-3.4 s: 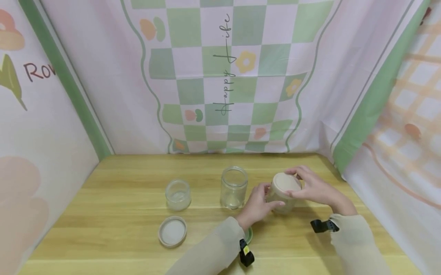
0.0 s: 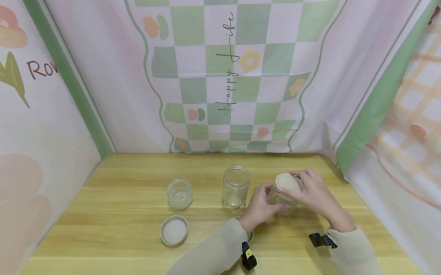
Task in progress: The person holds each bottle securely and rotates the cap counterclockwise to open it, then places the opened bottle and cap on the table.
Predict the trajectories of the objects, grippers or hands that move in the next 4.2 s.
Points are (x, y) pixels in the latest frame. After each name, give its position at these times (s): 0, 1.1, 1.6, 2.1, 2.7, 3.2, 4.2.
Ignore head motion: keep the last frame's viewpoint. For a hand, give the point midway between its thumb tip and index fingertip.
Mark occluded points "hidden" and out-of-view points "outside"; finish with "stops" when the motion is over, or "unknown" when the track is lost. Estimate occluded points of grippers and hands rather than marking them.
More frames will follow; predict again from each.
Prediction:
beige jar lid: (289, 184) (289, 184) (289, 184) (289, 184) (289, 184) (292, 182) (305, 195)
right hand: (295, 181) (299, 183) (295, 181) (292, 183) (293, 183) (296, 180) (307, 192)

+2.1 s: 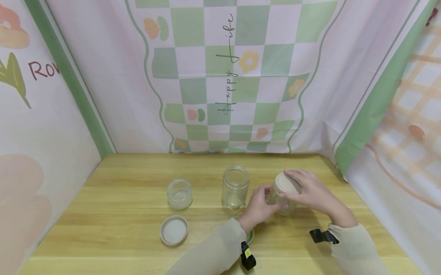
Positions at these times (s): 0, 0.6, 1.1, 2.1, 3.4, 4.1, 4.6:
beige jar lid: (288, 183) (288, 184) (291, 181) (304, 195) (296, 229) (295, 233) (295, 234)
right hand: (291, 183) (293, 182) (295, 180) (307, 192) (307, 224) (305, 232) (305, 229)

